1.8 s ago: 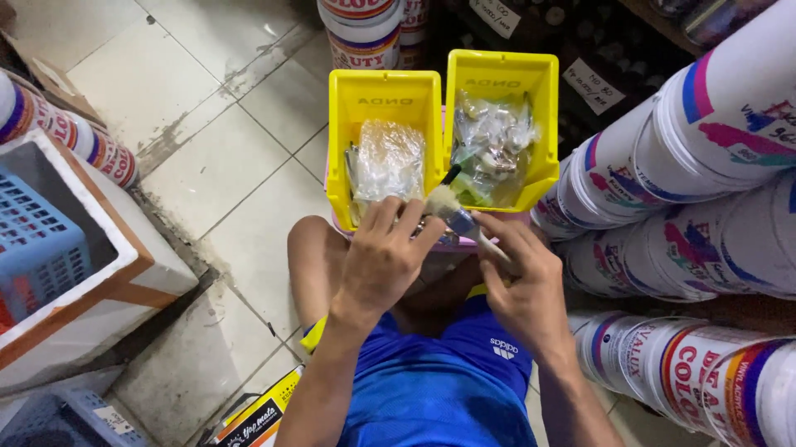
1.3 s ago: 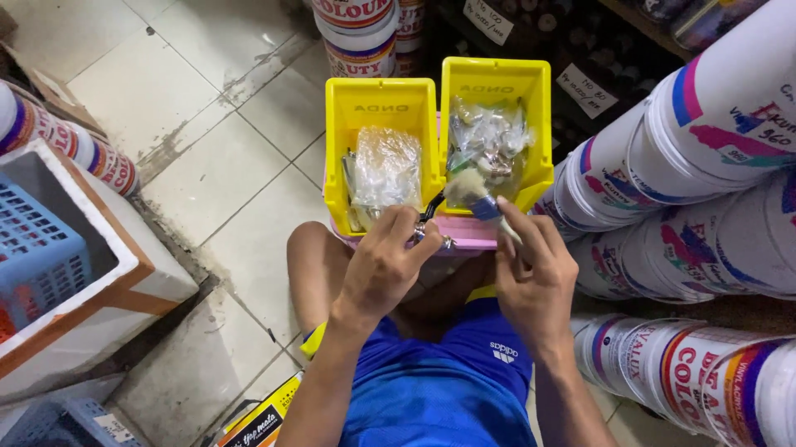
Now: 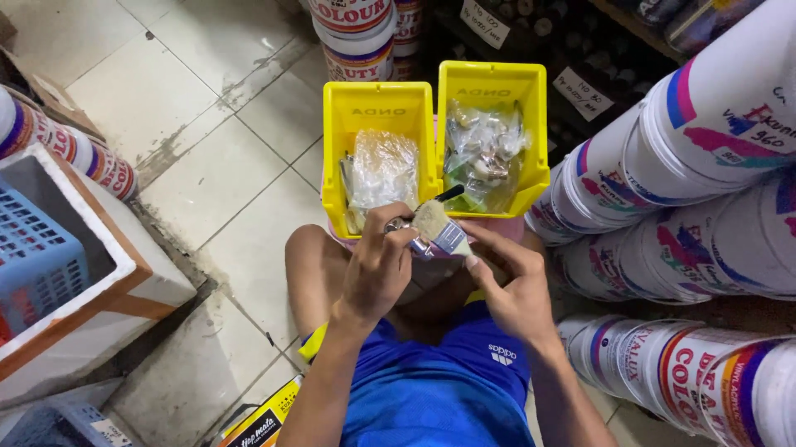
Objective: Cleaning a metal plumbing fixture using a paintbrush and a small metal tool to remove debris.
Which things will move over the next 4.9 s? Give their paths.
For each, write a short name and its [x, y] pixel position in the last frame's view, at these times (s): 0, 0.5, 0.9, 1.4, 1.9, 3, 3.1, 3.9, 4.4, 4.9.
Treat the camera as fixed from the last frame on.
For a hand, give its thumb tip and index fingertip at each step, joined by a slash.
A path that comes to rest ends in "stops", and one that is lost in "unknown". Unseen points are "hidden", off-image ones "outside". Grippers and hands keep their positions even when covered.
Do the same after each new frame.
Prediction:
paintbrush with red-tipped handle: [463, 246] [463, 248] [477, 241] [488, 233] [508, 217] [490, 229] [497, 231] [473, 248] [462, 254] [463, 258]
left hand: [412, 230]/[415, 240] [413, 229]/[417, 239] [415, 231]/[421, 237] [417, 236]/[423, 237] [416, 238]/[421, 231] [415, 243]/[416, 236] [414, 243]/[415, 236] [423, 244]/[425, 237] [418, 243]/[422, 233] [410, 244]/[416, 233]
right hand: [468, 257]/[458, 225] [467, 264]/[460, 227] [479, 257]/[471, 224] [493, 254]/[490, 218] [501, 241]/[505, 205] [493, 252]/[489, 215] [498, 253]/[498, 216] [478, 269]/[473, 229] [470, 274]/[466, 233] [487, 280]/[462, 269]

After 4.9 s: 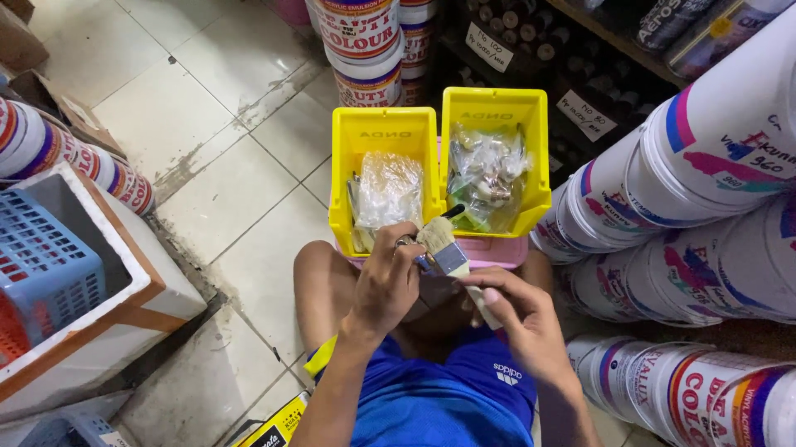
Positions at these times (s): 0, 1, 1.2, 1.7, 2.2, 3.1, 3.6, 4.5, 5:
chrome faucet with black lever: [414, 250] [422, 256] [420, 256] [422, 252] [420, 250] [422, 258] [423, 262] [430, 264] [429, 249]
paintbrush with red-tipped handle: [463, 272] [484, 273] [494, 275] [511, 256] [494, 258] [489, 272] [515, 263] [507, 267] [513, 270]
left hand: [412, 257]/[417, 247] [421, 260]/[426, 254] [422, 260]/[427, 250] [421, 246]/[425, 253] [422, 246]/[425, 253] [422, 251]/[427, 259] [425, 255]/[426, 263] [428, 255]/[437, 266] [428, 242]/[439, 254]
right hand: [486, 294]/[462, 282] [483, 284]/[486, 268] [494, 285]/[498, 268] [506, 259]/[499, 245] [496, 262]/[490, 253] [496, 272]/[488, 264] [513, 269]/[504, 253] [504, 277]/[501, 262] [516, 278]/[511, 263]

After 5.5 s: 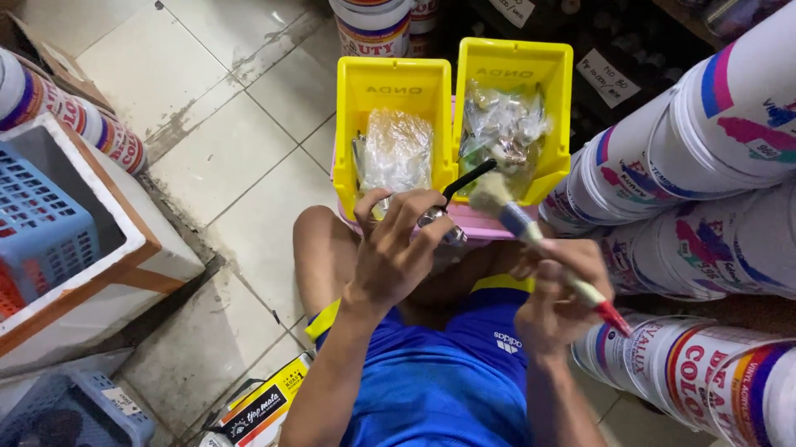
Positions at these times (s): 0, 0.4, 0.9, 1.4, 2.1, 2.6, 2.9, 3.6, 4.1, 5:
chrome faucet with black lever: [442, 221] [439, 223] [444, 232] [444, 233] [429, 231] [427, 234] [428, 231] [416, 221] [418, 224] [406, 221]
paintbrush with red-tipped handle: [541, 243] [545, 228] [516, 234] [563, 233] [533, 251] [537, 230] [503, 240] [522, 239] [487, 255] [528, 248]
left hand: [449, 216]/[453, 223] [443, 219]/[446, 225] [440, 223]/[447, 230] [446, 223]/[449, 229] [428, 228]/[422, 209] [421, 231]/[421, 206] [424, 238]/[410, 196] [420, 231]/[411, 200] [425, 235]/[420, 211] [413, 232]/[405, 211]
right hand: [547, 259]/[536, 240] [540, 250]/[525, 235] [521, 243]/[516, 232] [561, 257]/[542, 227] [544, 273]/[517, 246] [537, 254]/[519, 232] [509, 257]/[493, 237] [522, 263]/[503, 237] [494, 271]/[479, 249] [544, 273]/[512, 251]

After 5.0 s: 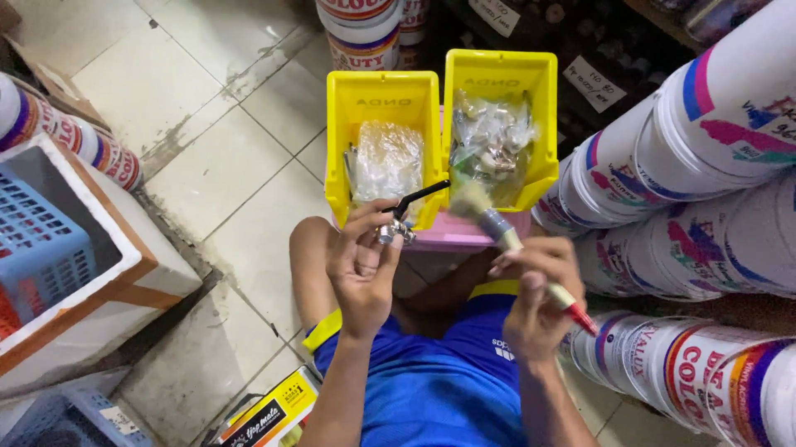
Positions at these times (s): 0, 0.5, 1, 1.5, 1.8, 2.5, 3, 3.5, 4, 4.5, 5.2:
chrome faucet with black lever: [397, 227] [411, 233] [409, 233] [386, 231] [417, 233] [419, 246] [442, 272] [452, 284] [469, 297] [480, 297] [493, 278]
paintbrush with red-tipped handle: [517, 251] [489, 251] [498, 253] [531, 263] [475, 268] [469, 295] [483, 280] [489, 273] [490, 276] [502, 277] [516, 256]
left hand: [405, 238]/[396, 217] [420, 243]/[414, 221] [416, 241]/[408, 217] [380, 230]/[383, 200] [416, 235]/[418, 208] [422, 237]/[430, 243] [450, 276]/[442, 264] [426, 256]/[436, 227] [332, 232]/[384, 276] [353, 217]/[414, 183] [325, 236]/[375, 177]
right hand: [533, 274]/[502, 254] [498, 272]/[479, 254] [508, 268]/[488, 250] [538, 258]/[501, 255] [459, 266]/[441, 233] [436, 291]/[434, 269] [481, 256]/[450, 270] [496, 249]/[464, 265] [504, 247]/[469, 267] [514, 247]/[477, 265] [538, 225]/[495, 243]

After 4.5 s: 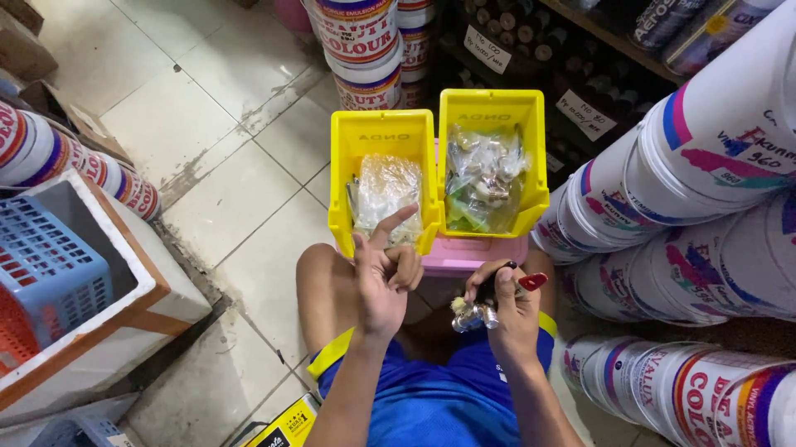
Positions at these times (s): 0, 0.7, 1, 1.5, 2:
chrome faucet with black lever: [475, 314] [487, 295] [486, 295] [515, 286] [507, 285]
paintbrush with red-tipped handle: [496, 294] [508, 274] [505, 274] [544, 267] [538, 269]
left hand: [354, 236]/[412, 205] [327, 253]/[375, 199] [340, 251]/[390, 204] [338, 271]/[392, 214] [316, 273]/[374, 210]
right hand: [507, 265]/[472, 283] [528, 245]/[489, 262] [522, 243]/[485, 262] [571, 238]/[530, 250] [559, 244]/[524, 250]

